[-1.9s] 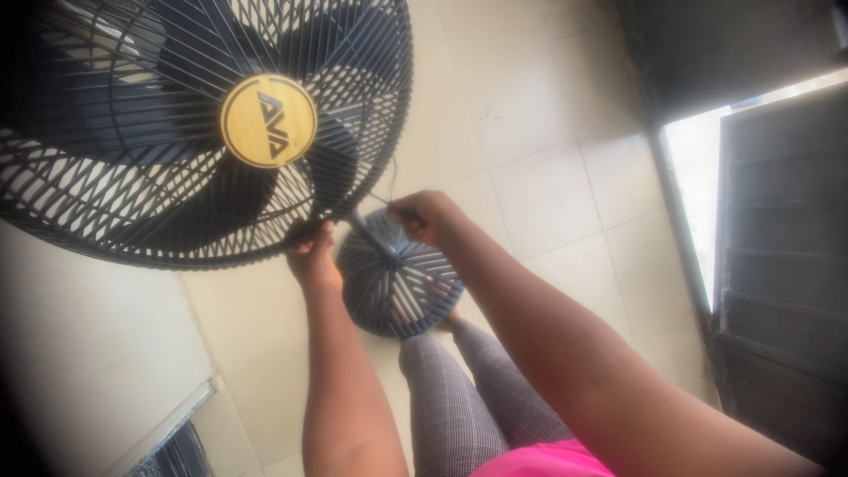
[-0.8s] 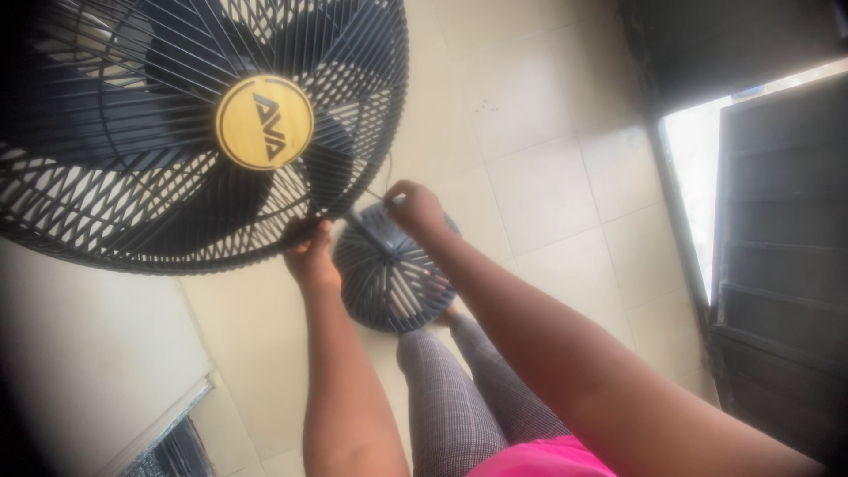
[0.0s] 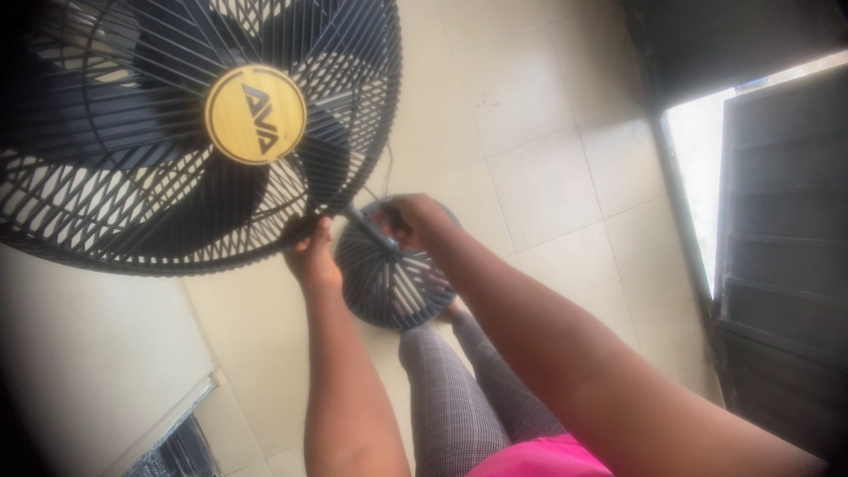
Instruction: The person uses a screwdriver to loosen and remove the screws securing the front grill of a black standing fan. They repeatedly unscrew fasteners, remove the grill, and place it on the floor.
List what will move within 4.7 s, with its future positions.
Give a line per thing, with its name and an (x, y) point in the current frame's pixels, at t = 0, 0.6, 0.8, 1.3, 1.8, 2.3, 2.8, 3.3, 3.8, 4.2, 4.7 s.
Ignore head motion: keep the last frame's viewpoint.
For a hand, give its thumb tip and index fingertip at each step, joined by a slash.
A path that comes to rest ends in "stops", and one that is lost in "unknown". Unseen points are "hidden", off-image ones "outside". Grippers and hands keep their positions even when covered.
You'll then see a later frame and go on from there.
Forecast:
round black front grill with yellow badge: (252, 115) (245, 118) (244, 121) (243, 124) (245, 127) (239, 128) (237, 131) (238, 131) (247, 129) (254, 127) (255, 127)
right hand: (392, 203)/(380, 216) (387, 198)/(398, 189) (389, 201)/(379, 215) (387, 202)/(383, 196) (399, 190)/(398, 198) (392, 198)/(383, 205) (391, 199)/(387, 191) (387, 193)/(390, 188) (390, 185)/(390, 190) (398, 188)/(394, 189) (393, 194)/(390, 184)

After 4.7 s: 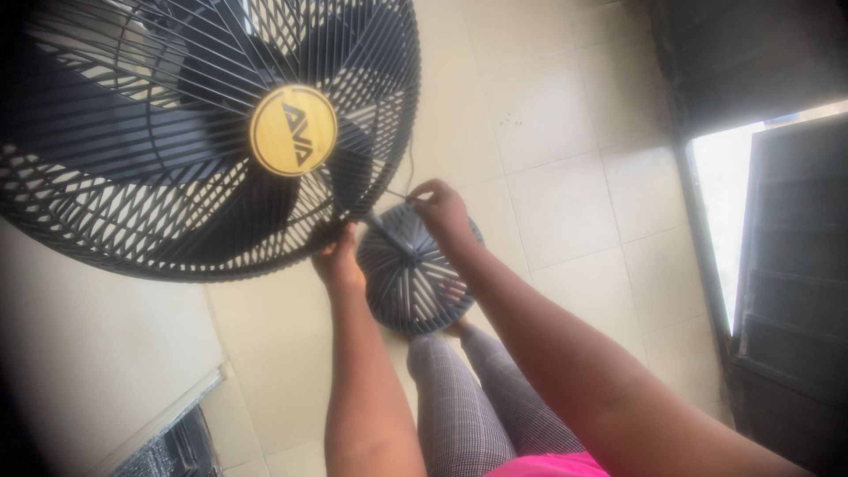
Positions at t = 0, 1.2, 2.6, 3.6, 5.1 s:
black-handled screwdriver: (412, 199) (411, 183) (479, 67) (501, 92) (543, 149)
round black front grill with yellow badge: (289, 130) (284, 137) (301, 183) (324, 225) (290, 242)
black standing fan: (262, 154) (266, 165) (249, 164) (296, 172) (266, 182)
left hand: (353, 226)/(334, 223) (353, 227)/(331, 220) (354, 257)/(337, 250) (155, 337)/(161, 303) (423, 198)/(440, 188)
right hand: (417, 201)/(414, 192) (388, 190)/(392, 196) (450, 78)/(451, 73) (470, 95)/(465, 84) (511, 158)/(516, 154)

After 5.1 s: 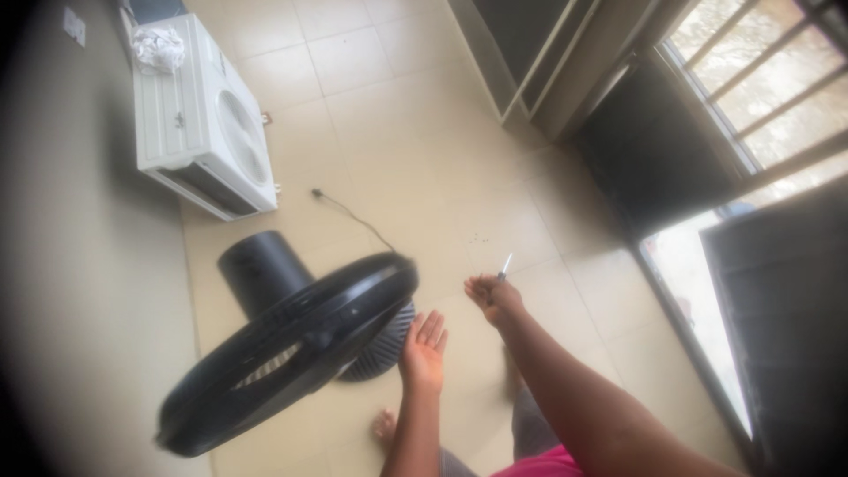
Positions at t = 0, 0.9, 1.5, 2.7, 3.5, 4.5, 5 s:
black-handled screwdriver: (502, 274) (486, 216) (467, 195) (481, 199) (476, 293) (458, 260) (444, 262)
round black front grill with yellow badge: (305, 371) (305, 371) (305, 371) (305, 371) (305, 371) (338, 326) (336, 333)
black standing fan: (292, 331) (292, 331) (292, 331) (292, 331) (292, 331) (318, 316) (313, 341)
left hand: (411, 325)/(424, 313) (424, 262)/(435, 254) (423, 240)/(433, 234) (421, 253)/(431, 243) (385, 382)/(401, 340) outside/(196, 465) (171, 467)/(182, 456)
right hand: (479, 283)/(483, 279) (474, 225)/(478, 226) (457, 203)/(458, 200) (471, 209)/(467, 200) (468, 316)/(454, 300) (442, 276)/(437, 254) (432, 275)/(423, 255)

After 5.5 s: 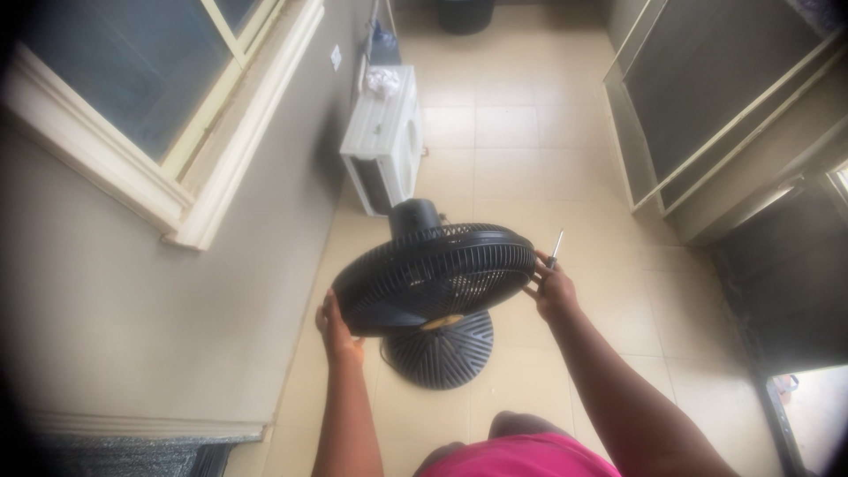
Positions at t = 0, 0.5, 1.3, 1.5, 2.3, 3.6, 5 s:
black-handled screwdriver: (553, 258) (561, 267) (623, 370) (663, 403) (731, 361) (637, 284) (612, 282)
round black front grill with yellow badge: (439, 294) (442, 296) (479, 394) (513, 403) (593, 330) (562, 232) (554, 221)
left hand: (331, 291)/(318, 309) (335, 289)/(324, 307) (356, 376)/(372, 377) (401, 376)/(405, 373) (496, 350)/(499, 348) (510, 268)/(491, 262) (527, 282)/(529, 289)
right hand: (543, 266)/(536, 254) (548, 273)/(542, 260) (604, 373)/(598, 361) (641, 402)/(636, 389) (709, 360)/(712, 345) (624, 291)/(626, 284) (600, 285)/(609, 275)

